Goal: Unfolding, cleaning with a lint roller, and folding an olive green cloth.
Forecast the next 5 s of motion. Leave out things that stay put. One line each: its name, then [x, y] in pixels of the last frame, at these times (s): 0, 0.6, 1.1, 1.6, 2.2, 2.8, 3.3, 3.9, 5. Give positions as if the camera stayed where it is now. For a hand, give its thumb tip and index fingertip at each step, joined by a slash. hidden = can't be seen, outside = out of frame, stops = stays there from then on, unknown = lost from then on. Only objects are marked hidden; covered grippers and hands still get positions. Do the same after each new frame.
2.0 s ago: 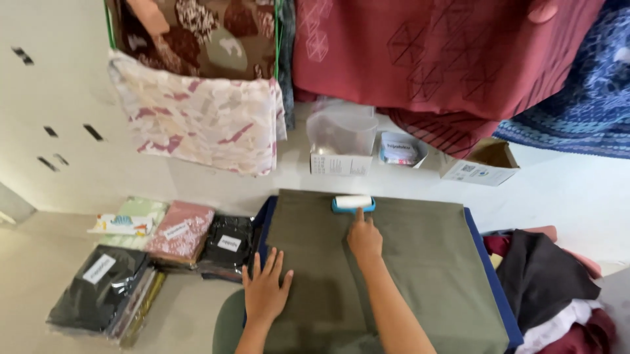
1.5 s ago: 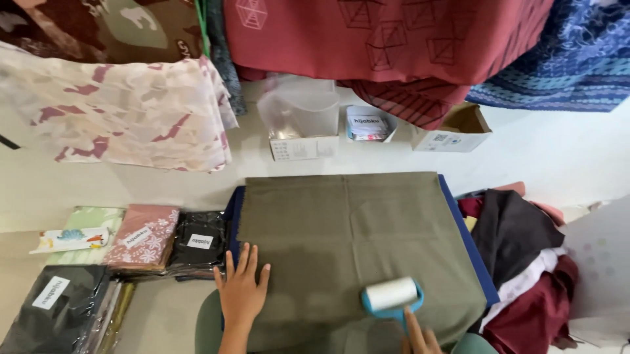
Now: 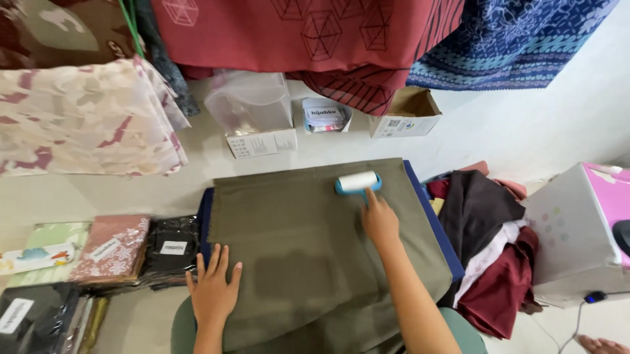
blue lint roller: [359, 185] [400, 210] [411, 222] [417, 200] [447, 247] [450, 111] [426, 116] stops
olive green cloth: [320, 251] [320, 251] [320, 251] [320, 251] [320, 251] [320, 251] [320, 251] [328, 273] [330, 289]
left hand: [240, 267]/[224, 248] [241, 269]/[224, 250] [240, 272]/[222, 252] [241, 270]/[225, 252] [241, 268]/[224, 251] [251, 257]/[244, 241] [242, 257]/[228, 244] [216, 337]/[209, 329] [200, 303]/[205, 304]
right hand: [364, 209]/[369, 189] [408, 240]/[412, 217] [421, 254]/[424, 230] [426, 227]/[430, 206] [455, 287]/[461, 257] [461, 152]/[471, 123] [471, 132]/[465, 117] [450, 291]/[447, 284] [481, 278]/[468, 273]

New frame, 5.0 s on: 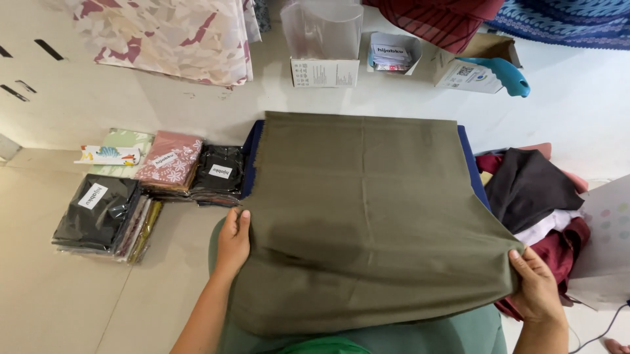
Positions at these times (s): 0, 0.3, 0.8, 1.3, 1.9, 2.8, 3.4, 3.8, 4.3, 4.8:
blue lint roller: [502, 73] [502, 73] [502, 73] [502, 73] [502, 73] [502, 73] [502, 73] [502, 73] [481, 49] [329, 195]
olive green cloth: [366, 224] [368, 219] [371, 211] [357, 175] [351, 180] [360, 173] stops
left hand: [246, 214]/[248, 218] [268, 264]/[269, 258] [244, 203]/[239, 202] [259, 96]/[252, 99] [272, 122]/[264, 125] [261, 200]/[251, 200] [340, 186]/[334, 167] [290, 176]/[275, 155] [256, 170]/[242, 156] [219, 175]/[230, 164]
right hand: [516, 253]/[504, 246] [513, 263]/[500, 258] [554, 225]/[545, 231] [480, 108]/[480, 114] [445, 127]/[452, 133] [477, 218]/[483, 224] [377, 187]/[382, 167] [466, 192]/[468, 181] [500, 59]/[505, 43] [351, 221]/[348, 199]

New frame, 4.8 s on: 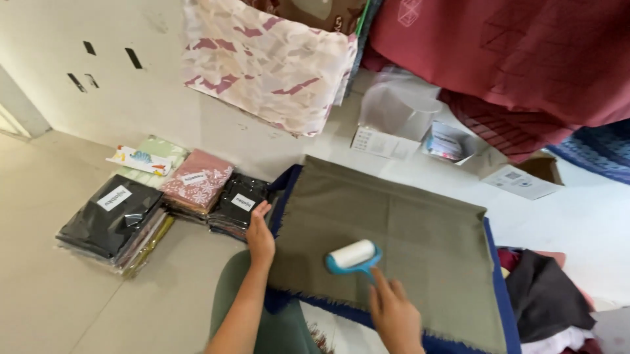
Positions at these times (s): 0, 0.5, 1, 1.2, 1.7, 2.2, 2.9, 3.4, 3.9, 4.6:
blue lint roller: [355, 260] [307, 177] [377, 277] [366, 204] [384, 286] [402, 200] [440, 279] [444, 242] [466, 271] [481, 347]
left hand: [255, 214]/[266, 204] [264, 214]/[272, 204] [317, 232]/[305, 211] [316, 232]/[305, 210] [313, 233]/[302, 207] [311, 235]/[301, 210] [312, 237]/[302, 210] [310, 237]/[301, 210] stops
right hand: [374, 293]/[376, 270] [311, 196]/[314, 183] [383, 314]/[386, 294] [365, 230]/[372, 214] [386, 333]/[395, 306] [398, 223]/[408, 208] [435, 319]/[450, 296] [436, 273]/[451, 255] [458, 305]/[473, 288] outside

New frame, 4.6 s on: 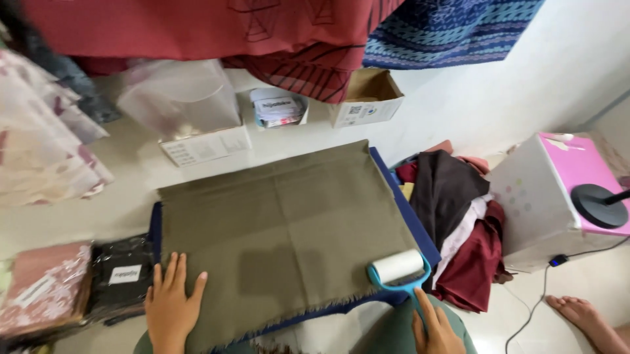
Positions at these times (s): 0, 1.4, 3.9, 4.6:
blue lint roller: [401, 272] [422, 163] [382, 102] [382, 102]
olive green cloth: [285, 236] [285, 236] [285, 236] [283, 221]
left hand: [205, 278]/[180, 258] [212, 264]/[188, 243] [210, 281]/[202, 266] [199, 288]/[195, 286]
right hand: [417, 319]/[420, 289] [442, 200]/[448, 174] outside [401, 255]/[396, 247]

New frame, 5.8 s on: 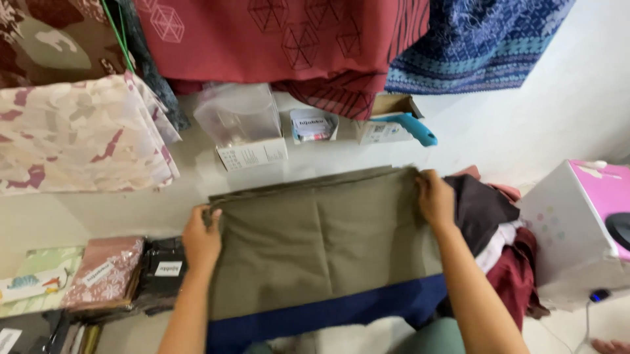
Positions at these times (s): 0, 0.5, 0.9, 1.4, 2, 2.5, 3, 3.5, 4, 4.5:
olive green cloth: [323, 241] [321, 235] [321, 245] outside outside [311, 242] [310, 242] [327, 267] stops
left hand: [219, 215]/[209, 212] [236, 219]/[228, 218] [226, 229]/[221, 225] [229, 344]/[220, 337] outside/[202, 337] [207, 190]/[199, 193] [222, 200]/[208, 196] [296, 221]/[292, 202] [305, 253]/[294, 232] [210, 278]/[192, 265]
right hand: [420, 184]/[422, 178] [404, 197]/[404, 196] [421, 202]/[420, 194] [476, 318]/[474, 302] [485, 301]/[487, 296] [404, 159]/[408, 164] [392, 179]/[399, 180] [330, 216]/[327, 200] [330, 252]/[329, 228] [446, 198]/[452, 196]

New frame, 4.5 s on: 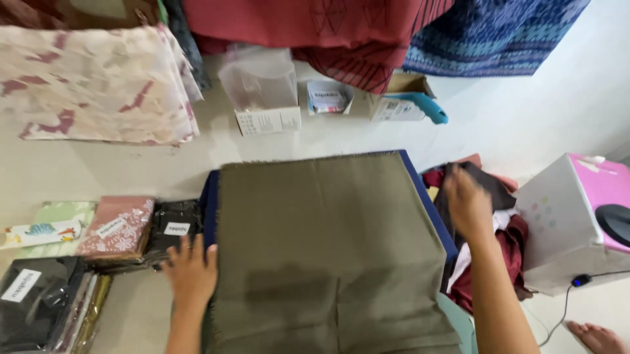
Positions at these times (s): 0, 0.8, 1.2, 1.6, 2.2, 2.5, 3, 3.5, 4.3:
blue lint roller: [425, 104] [315, 234] [218, 217] [258, 248] [248, 180] [271, 216] [304, 208] [311, 226] [324, 172]
left hand: [215, 250]/[198, 237] [191, 252]/[194, 237] [188, 258]/[192, 236] [200, 254]/[195, 235] [237, 249]/[228, 237] stops
right hand: [448, 183]/[453, 182] [351, 257]/[345, 237] [239, 235]/[232, 220] [281, 277]/[272, 256] [258, 205]/[257, 187] [286, 248]/[282, 225] [315, 240]/[314, 217] [319, 263]/[322, 239] [329, 197]/[332, 179]

